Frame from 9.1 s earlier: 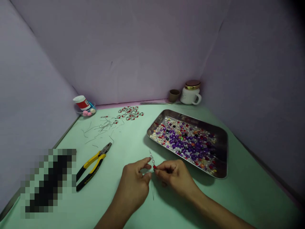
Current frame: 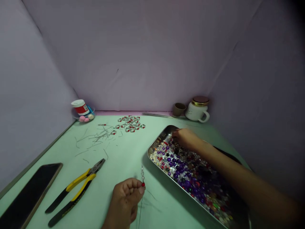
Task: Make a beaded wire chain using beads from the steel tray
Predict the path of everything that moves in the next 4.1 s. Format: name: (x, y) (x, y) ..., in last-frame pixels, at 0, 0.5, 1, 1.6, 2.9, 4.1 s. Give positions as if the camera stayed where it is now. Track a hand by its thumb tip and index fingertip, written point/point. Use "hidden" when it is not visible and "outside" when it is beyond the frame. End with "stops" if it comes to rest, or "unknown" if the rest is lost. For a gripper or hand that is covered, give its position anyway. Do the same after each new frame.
wire chain with red and clear beads: (143, 183) (142, 184) (139, 185) (129, 178) (123, 185) (136, 188)
small clear bead: hidden hidden hidden (151, 206) (151, 212) (155, 223)
left hand: (146, 185)/(142, 192) (146, 185)/(142, 192) (144, 186)/(139, 190) (135, 180)/(131, 184) (131, 186)/(126, 188) (138, 189)/(137, 192)
right hand: (176, 139)/(174, 140) (185, 139)/(183, 140) (154, 210)/(152, 211) (153, 206)/(152, 206) (152, 212)/(150, 215) (158, 227)/(155, 223)

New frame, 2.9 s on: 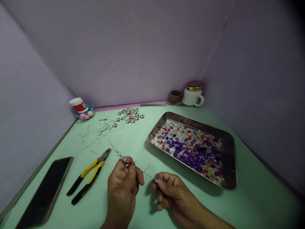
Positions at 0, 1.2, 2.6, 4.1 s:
wire chain with red and clear beads: (129, 163) (142, 167) (158, 177) (152, 170)
small clear bead: (156, 181) (160, 188) (160, 182) hidden
left hand: (136, 163)/(132, 165) (144, 168)/(143, 170) (163, 180)/(157, 184) (156, 174)/(150, 182)
right hand: (157, 180)/(155, 184) (162, 191)/(159, 187) (164, 185)/(162, 187) (166, 197)/(157, 201)

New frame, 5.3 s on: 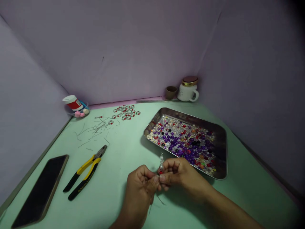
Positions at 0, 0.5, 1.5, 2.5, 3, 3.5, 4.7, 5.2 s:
wire chain with red and clear beads: (161, 171) (163, 166) (163, 168) (163, 172) (160, 178) (160, 188) (154, 173) (159, 172)
left hand: (161, 175)/(154, 181) (153, 176)/(156, 184) (158, 189)/(162, 183) (151, 185)/(151, 198) (161, 183)/(156, 187) (161, 197)/(155, 197) (152, 183)/(152, 188) (161, 184)/(156, 187)
right hand: (157, 180)/(161, 175) (156, 173)/(163, 172) (157, 172)/(162, 170) (157, 181)/(164, 176) (156, 193)/(162, 182) (158, 202)/(163, 188) (152, 175)/(154, 175) (157, 174)/(160, 176)

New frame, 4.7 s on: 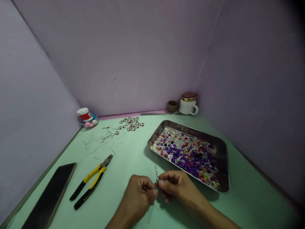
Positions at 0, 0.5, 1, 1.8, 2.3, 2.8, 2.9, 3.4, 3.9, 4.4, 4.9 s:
wire chain with red and clear beads: (158, 181) (163, 180) (160, 177) (160, 181) (158, 179) (159, 178) (159, 178) (160, 180) (167, 207) (158, 187) (155, 175)
left hand: (157, 191)/(157, 197) (165, 193)/(160, 196) (162, 183)/(158, 188) (162, 189)/(159, 196) (160, 186)/(158, 193) (160, 183)/(158, 191) (161, 185)/(158, 191) (161, 188)/(154, 193) (162, 221)/(161, 223) (157, 198)/(154, 208) (155, 181)/(150, 186)
right hand: (157, 182)/(158, 184) (161, 181)/(164, 185) (159, 183)/(158, 179) (164, 189)/(163, 190) (162, 191)/(161, 187) (165, 190)/(161, 187) (163, 189)/(160, 185) (160, 189)/(160, 187) (165, 200)/(166, 204) (160, 181)/(159, 188) (167, 193)/(164, 200)

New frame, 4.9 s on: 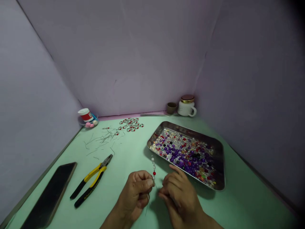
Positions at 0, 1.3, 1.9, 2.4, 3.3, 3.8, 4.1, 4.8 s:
wire chain with red and clear beads: (154, 174) (157, 174) (160, 177) (160, 175) (156, 173) (157, 173) (155, 172) (160, 179)
left hand: (155, 180)/(149, 185) (159, 182)/(155, 188) (160, 186)/(157, 192) (160, 186)/(158, 194) (159, 180)/(156, 186) (160, 180)/(158, 185) (158, 179)/(153, 183) (161, 186)/(159, 194)
right hand: (165, 192)/(163, 198) (158, 173)/(159, 178) (160, 176)/(159, 179) (157, 182)/(160, 179) (157, 187)/(159, 182) (160, 186)/(162, 184) (155, 188)/(161, 186) (162, 185)/(159, 189)

